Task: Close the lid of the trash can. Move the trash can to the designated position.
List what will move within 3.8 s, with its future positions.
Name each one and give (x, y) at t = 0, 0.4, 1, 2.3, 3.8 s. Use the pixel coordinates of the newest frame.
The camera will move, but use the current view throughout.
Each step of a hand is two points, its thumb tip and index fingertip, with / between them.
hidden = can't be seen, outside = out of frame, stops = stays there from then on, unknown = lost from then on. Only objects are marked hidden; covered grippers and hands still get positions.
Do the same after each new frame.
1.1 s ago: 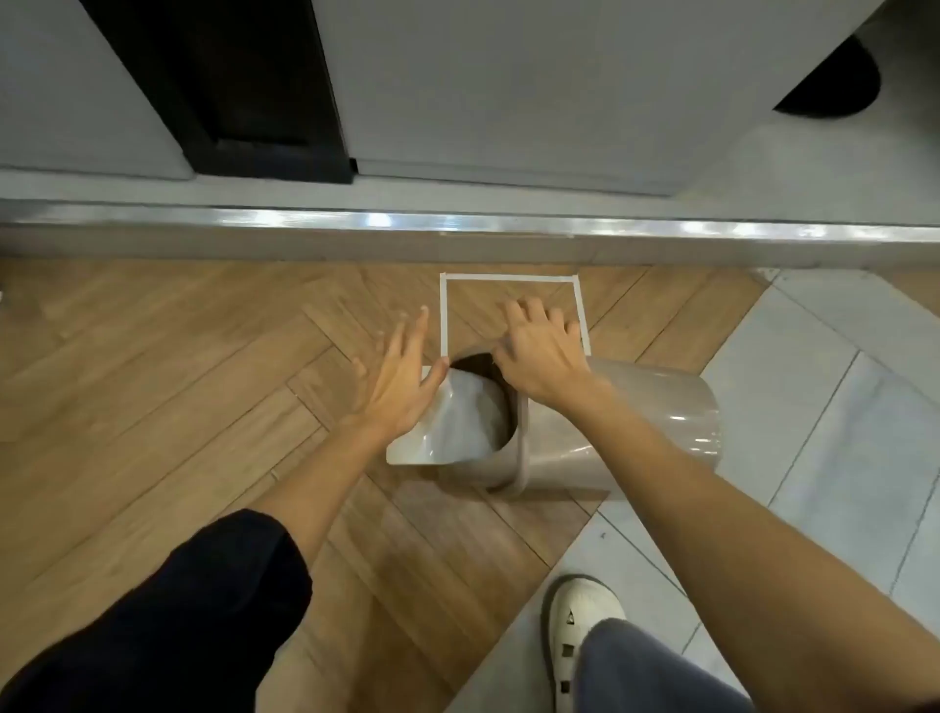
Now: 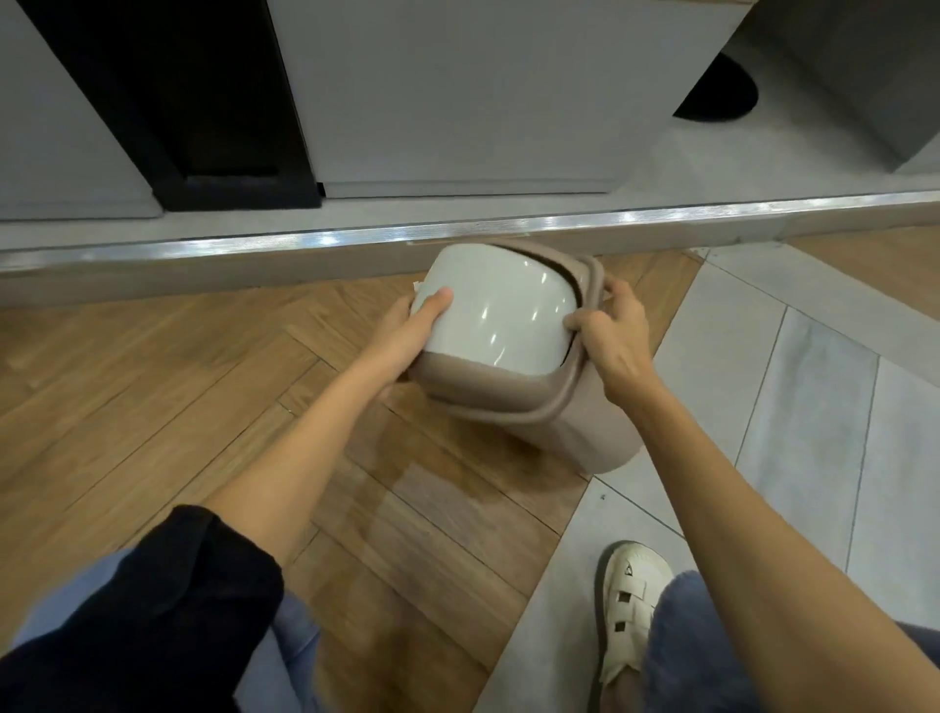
beige trash can with white swing lid: (526, 360) (552, 353) (572, 363) (534, 305) (512, 212)
left hand: (445, 286)/(436, 297) (559, 283)/(538, 237) (535, 327)/(468, 316) (502, 253)/(469, 240) (478, 168)/(447, 177)
right hand: (571, 322)/(587, 281) (613, 402)/(648, 382) (695, 317)/(669, 320) (633, 262)/(603, 275) (587, 172)/(576, 192)

